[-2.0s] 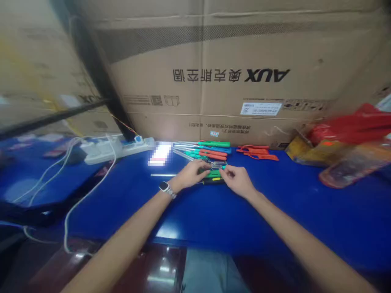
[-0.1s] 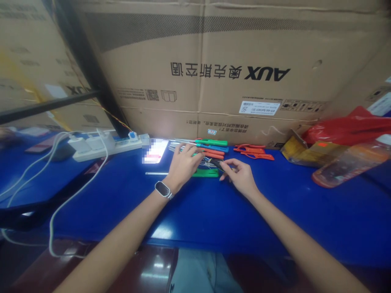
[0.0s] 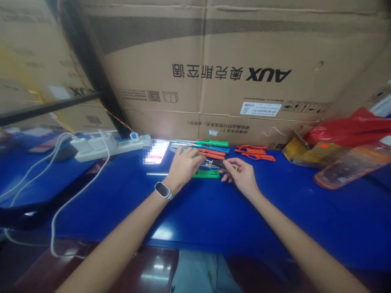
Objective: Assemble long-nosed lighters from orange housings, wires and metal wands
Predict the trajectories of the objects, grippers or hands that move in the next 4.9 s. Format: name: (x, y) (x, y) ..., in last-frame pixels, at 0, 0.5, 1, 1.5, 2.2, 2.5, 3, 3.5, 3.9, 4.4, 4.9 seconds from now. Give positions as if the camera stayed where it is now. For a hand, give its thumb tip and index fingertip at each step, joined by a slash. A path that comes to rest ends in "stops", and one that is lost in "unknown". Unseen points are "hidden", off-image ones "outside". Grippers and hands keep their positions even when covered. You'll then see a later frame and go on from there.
black and yellow screwdriver: (219, 164) (218, 150) (211, 152) (228, 152) (231, 151) (233, 150) (231, 152) (228, 155) (226, 155) stops
left hand: (203, 158)/(205, 160) (197, 155)/(200, 154) (190, 154)/(192, 154) (197, 167)/(199, 161) (200, 164)/(200, 166) (201, 161)/(201, 165) (200, 166)/(200, 153) (198, 168)/(203, 155) stops
right hand: (223, 161)/(224, 164) (208, 149)/(209, 153) (201, 152)/(203, 157) (217, 149)/(217, 154) (222, 148)/(219, 152) (223, 148)/(220, 151) (219, 151)/(219, 153) (215, 154)/(215, 157) (213, 156)/(213, 158) stops

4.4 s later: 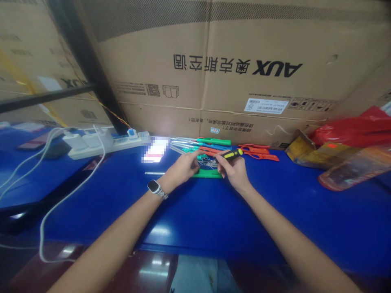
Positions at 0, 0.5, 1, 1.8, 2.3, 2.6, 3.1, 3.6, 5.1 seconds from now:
black and yellow screwdriver: (229, 155) (229, 155) (231, 152) (240, 147) (236, 150) (233, 151) (224, 150) hidden (214, 146)
left hand: (196, 167)/(206, 155) (197, 167)/(206, 153) (198, 166)/(207, 152) (218, 177)/(216, 165) (206, 175)/(205, 170) (206, 176)/(205, 170) (207, 175)/(205, 170) (215, 165)/(211, 165) (215, 161)/(214, 164)
right hand: (216, 155)/(216, 159) (217, 154)/(216, 158) (219, 151)/(219, 158) (230, 144)/(232, 156) (224, 148)/(227, 158) (222, 150)/(224, 158) (212, 150)/(213, 154) unknown

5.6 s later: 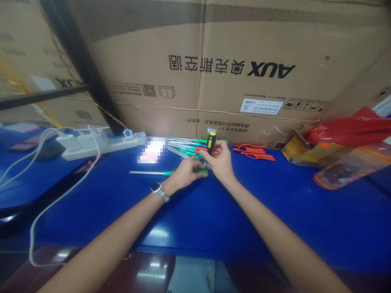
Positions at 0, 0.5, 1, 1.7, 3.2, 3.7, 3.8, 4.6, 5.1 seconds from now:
black and yellow screwdriver: (210, 146) (210, 147) (205, 148) (212, 149) (213, 150) (234, 174) (233, 177) (234, 195) (234, 195)
green long-nosed lighter: (191, 172) (191, 171) (190, 172) (191, 172) (192, 172) (191, 172) (193, 173) (209, 145) (212, 145)
left hand: (207, 175)/(205, 170) (207, 176)/(207, 172) (207, 175)/(206, 173) (207, 176)/(206, 172) (208, 176)/(206, 173) (192, 178)/(190, 171) (196, 177)/(196, 171) (205, 147)/(212, 143) (207, 149)/(211, 144)
right hand: (200, 150)/(211, 150) (205, 154)/(204, 156) (203, 153)/(203, 155) (202, 155)/(207, 156) (203, 152)/(211, 153) (231, 175)/(236, 182) (231, 178)/(236, 182) (216, 150)/(211, 142) (222, 151)/(217, 141)

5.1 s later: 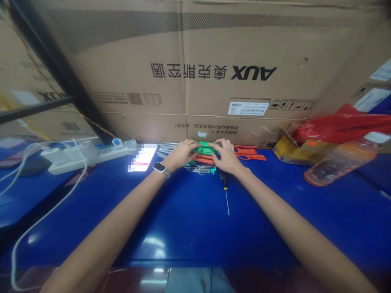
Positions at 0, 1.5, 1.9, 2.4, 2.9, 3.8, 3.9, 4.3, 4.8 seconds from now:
orange lighter housing half: (252, 157) (227, 169) (195, 184) (190, 186) stops
metal wand with wires and clear fuel tank: (199, 168) (199, 168) (199, 168) (192, 168) (192, 165) (192, 159) (192, 160) (191, 166) (191, 165)
left hand: (198, 153)/(202, 148) (224, 172)/(224, 167) (193, 187)/(194, 179) (172, 165)/(181, 164) (179, 166)/(181, 165) (182, 154)/(183, 152) (181, 155)/(184, 154) (179, 160)/(182, 161) (179, 160)/(182, 160)
right hand: (214, 154)/(207, 145) (234, 174)/(233, 171) (205, 187)/(205, 178) (200, 172)/(200, 171) (199, 167)/(200, 168) (201, 167)/(199, 160) (199, 168)/(198, 159) (185, 158)/(188, 160) (196, 154)/(196, 152)

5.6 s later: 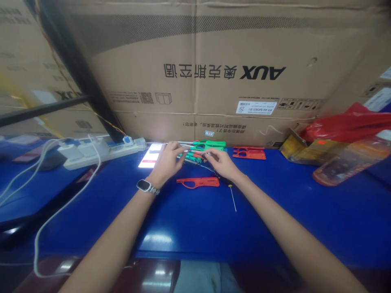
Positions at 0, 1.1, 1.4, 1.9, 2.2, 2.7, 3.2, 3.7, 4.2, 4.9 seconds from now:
metal wand with wires and clear fuel tank: (195, 155) (195, 155) (194, 156) (195, 159) (195, 168) stops
left hand: (186, 153)/(191, 149) (185, 147)/(186, 144) (190, 149)/(192, 146) (188, 155)/(190, 153) (183, 171)/(186, 170) (185, 158)/(186, 159) (187, 159)/(188, 159) (189, 162)/(193, 157) (194, 163)/(195, 161) (194, 169)/(192, 169)
right hand: (204, 154)/(200, 156) (208, 163)/(201, 156) (195, 167)/(198, 159) (207, 156)/(209, 155) (209, 171)/(206, 167) (204, 173)/(204, 165) (207, 158)/(212, 166) (203, 170)/(197, 161) (205, 160)/(203, 160) (201, 171)/(202, 163)

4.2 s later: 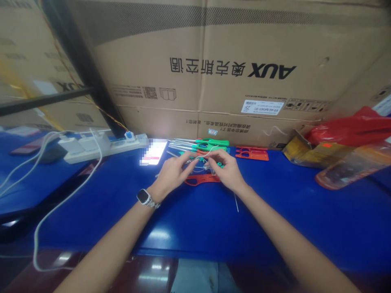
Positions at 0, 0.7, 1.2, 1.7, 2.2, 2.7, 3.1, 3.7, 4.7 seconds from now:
metal wand with wires and clear fuel tank: (200, 165) (199, 165) (201, 165) (201, 167) (197, 168) (196, 169) (197, 172) (199, 172) (201, 173)
left hand: (197, 162)/(198, 159) (197, 168)/(195, 167) (199, 169)/(195, 168) (195, 168)/(192, 171) (190, 172)/(189, 172) (186, 173)/(185, 173) (189, 178)/(188, 173) (201, 176)/(199, 173) (200, 181)/(199, 175)
right hand: (208, 159)/(206, 158) (204, 170)/(206, 162) (206, 166)/(211, 159) (209, 171)/(211, 166) (209, 169)/(206, 167) (209, 174)/(208, 169) (209, 177)/(206, 175) (208, 174)/(205, 172) (208, 178)/(204, 176)

